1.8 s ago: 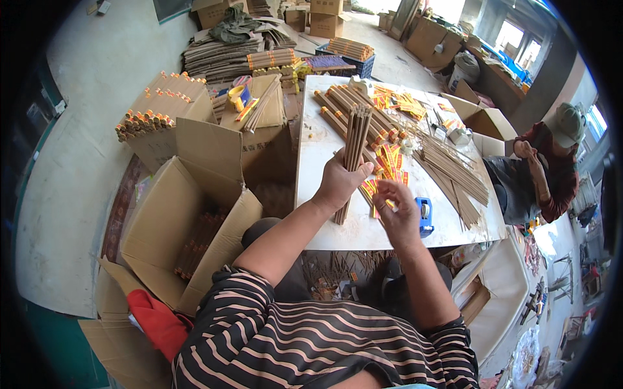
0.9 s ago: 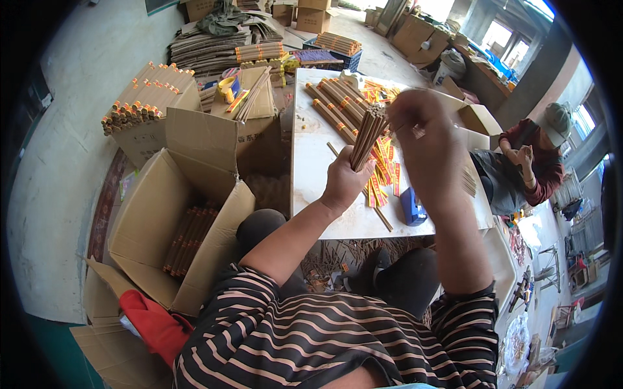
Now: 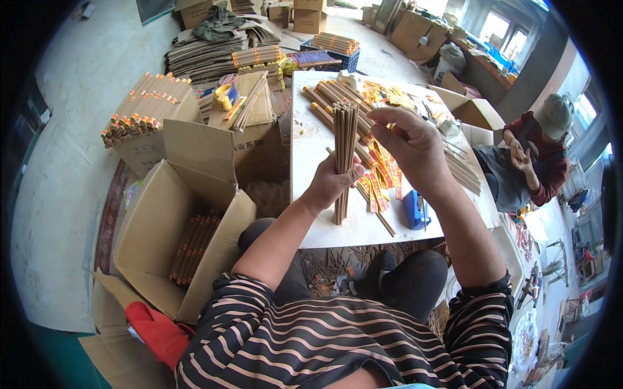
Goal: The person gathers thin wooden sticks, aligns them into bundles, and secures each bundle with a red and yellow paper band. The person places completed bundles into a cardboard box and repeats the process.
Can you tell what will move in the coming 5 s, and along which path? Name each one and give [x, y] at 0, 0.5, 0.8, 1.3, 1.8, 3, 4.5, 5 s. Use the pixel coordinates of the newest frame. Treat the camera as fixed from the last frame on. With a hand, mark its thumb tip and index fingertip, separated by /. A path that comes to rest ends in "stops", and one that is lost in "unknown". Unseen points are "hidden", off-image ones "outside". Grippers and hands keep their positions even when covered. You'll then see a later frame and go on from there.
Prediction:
bundle of thin wooden sticks: [344, 160] [351, 163] [347, 166] [344, 165] [343, 155] [327, 183] [335, 183] [353, 137]
single thin wooden stick: hidden [363, 154] [450, 98] [508, 320] hidden hidden hidden hidden
left hand: [363, 169]/[359, 164] [370, 175]/[366, 168] [368, 177]/[364, 169] [364, 171]/[359, 165] [366, 168]/[360, 163] [317, 151]/[316, 163] [329, 154]/[336, 159] [362, 146]/[356, 132]
right hand: [376, 131]/[372, 120] [377, 127]/[380, 121] [540, 41]/[535, 37] [551, 273]/[548, 266] [452, 300]/[453, 291] [444, 202]/[447, 196] [349, 196]/[350, 200] [327, 188]/[342, 155]

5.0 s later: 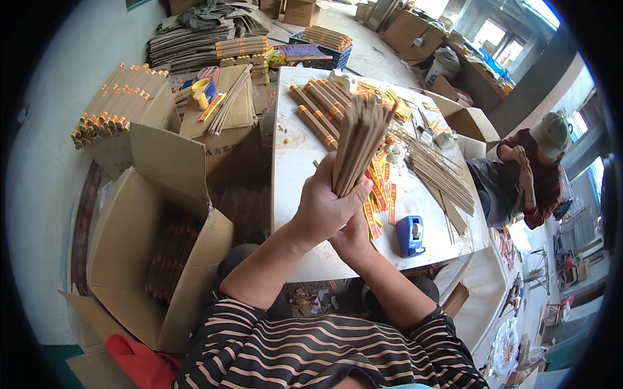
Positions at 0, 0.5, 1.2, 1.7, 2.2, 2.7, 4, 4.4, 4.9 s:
bundle of thin wooden sticks: [352, 165] [351, 181] [322, 185] [326, 189] [326, 192] [324, 191] [326, 207] [324, 206] [318, 205]
left hand: [366, 184]/[359, 164] [368, 193]/[360, 174] [336, 162]/[335, 159] [330, 160]/[336, 153] [325, 159]/[330, 151] [325, 154]/[324, 155] [331, 162]/[328, 168] [331, 164]/[324, 170] [324, 161]/[319, 169]
right hand: [316, 222]/[335, 183] [316, 208]/[331, 175] [316, 240]/[318, 232] [330, 231]/[319, 226] [340, 220]/[325, 220] [325, 231]/[329, 217] [323, 250]/[328, 246] [320, 248]/[329, 243] [317, 251]/[328, 248]

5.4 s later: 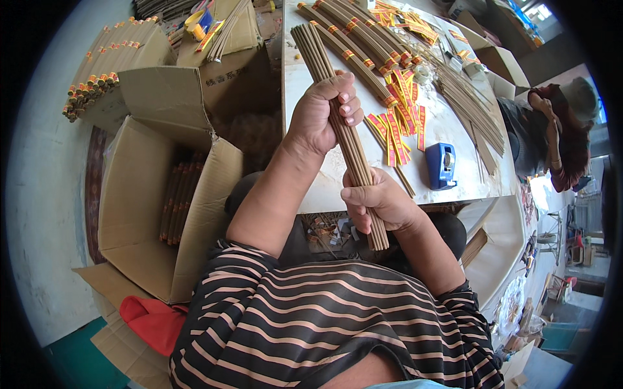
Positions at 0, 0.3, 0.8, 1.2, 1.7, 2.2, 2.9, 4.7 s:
bundle of thin wooden sticks: [347, 136] [337, 154] [323, 158] [330, 153] [327, 152] [324, 138] [375, 113] [328, 141]
left hand: [348, 77]/[341, 86] [338, 97]/[329, 105] [322, 106]/[316, 117] [335, 107]/[328, 116] [334, 106]/[326, 116] [336, 104]/[329, 108] [398, 138]/[384, 141] [340, 109]/[330, 114]
right hand: [342, 191]/[351, 191] [341, 209]/[349, 205] [332, 208]/[342, 207] [333, 206]/[343, 202] [331, 210]/[342, 206] [327, 202]/[341, 199] [334, 168]/[336, 144] [332, 200]/[344, 200]

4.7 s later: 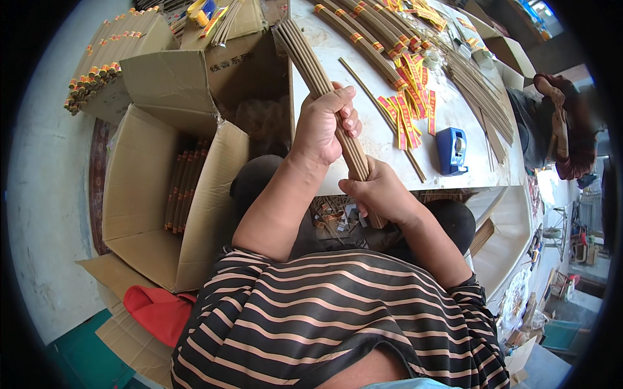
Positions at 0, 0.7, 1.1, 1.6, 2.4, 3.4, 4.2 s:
bundle of thin wooden sticks: [338, 122] [339, 127] [336, 120] [339, 117] [327, 110] [330, 116] [315, 113]
left hand: [350, 89]/[340, 94] [348, 91]/[338, 90] [348, 91]/[339, 97] [348, 84]/[342, 97] [334, 76]/[330, 98] [323, 70]/[325, 91] [308, 68]/[305, 93]
right hand: [342, 182]/[354, 182] [345, 190]/[357, 192] [347, 177]/[357, 173] [346, 178]/[356, 179] [357, 164]/[374, 155] [369, 171]/[375, 167] [425, 187]/[430, 184]

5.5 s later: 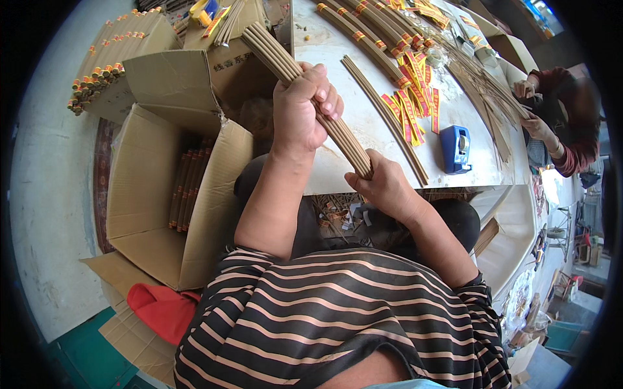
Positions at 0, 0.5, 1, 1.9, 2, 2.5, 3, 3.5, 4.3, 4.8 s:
bundle of thin wooden sticks: [321, 112] [388, 94] [384, 95] [377, 118] [389, 104] [370, 95] [355, 125] [362, 95] [350, 91] [347, 83]
left hand: [322, 65]/[312, 87] [429, 119]/[414, 116] [433, 117]/[413, 116] [456, 123]/[426, 133] [470, 135]/[440, 141] [433, 112]/[411, 121] [406, 64]/[391, 91] [445, 125]/[417, 132] [408, 108]/[387, 119] [414, 96]/[391, 100]
right hand: [350, 176]/[366, 175] [353, 135]/[351, 117] [354, 147]/[352, 137] [355, 191]/[363, 171] [358, 173]/[363, 146] [346, 160]/[350, 145] [357, 194]/[369, 186] [353, 167]/[359, 153] [339, 149]/[343, 140] [340, 151]/[346, 147]

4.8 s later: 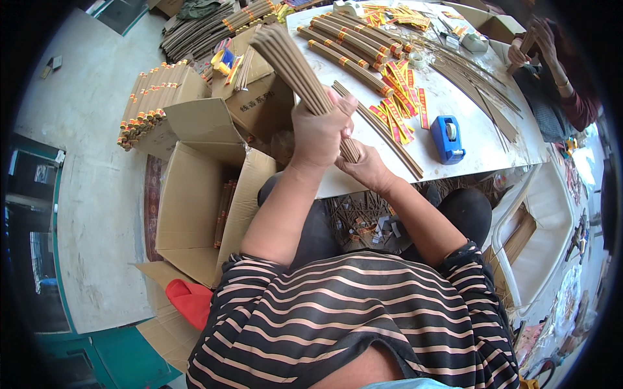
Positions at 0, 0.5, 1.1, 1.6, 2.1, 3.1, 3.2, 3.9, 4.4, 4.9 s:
bundle of thin wooden sticks: [317, 102] [325, 101] [423, 120] [395, 102] [404, 101] [423, 119] [431, 124] [389, 125] [321, 128] [323, 126]
left hand: [354, 96]/[336, 104] [367, 123]/[349, 135] [411, 184]/[409, 172] [397, 147]/[391, 124] [395, 145]/[393, 125] [407, 181]/[406, 168] [406, 179]/[405, 167] [382, 175]/[380, 172] [346, 143]/[341, 142] [347, 144]/[342, 144]
right hand: [334, 158]/[342, 155] [332, 184]/[338, 182] [365, 131]/[390, 142] [356, 94]/[371, 107] [351, 100]/[365, 101] [384, 115]/[404, 136] [394, 115]/[411, 139] [508, 9]/[493, 11] [397, 119]/[407, 118] [405, 114]/[410, 111]

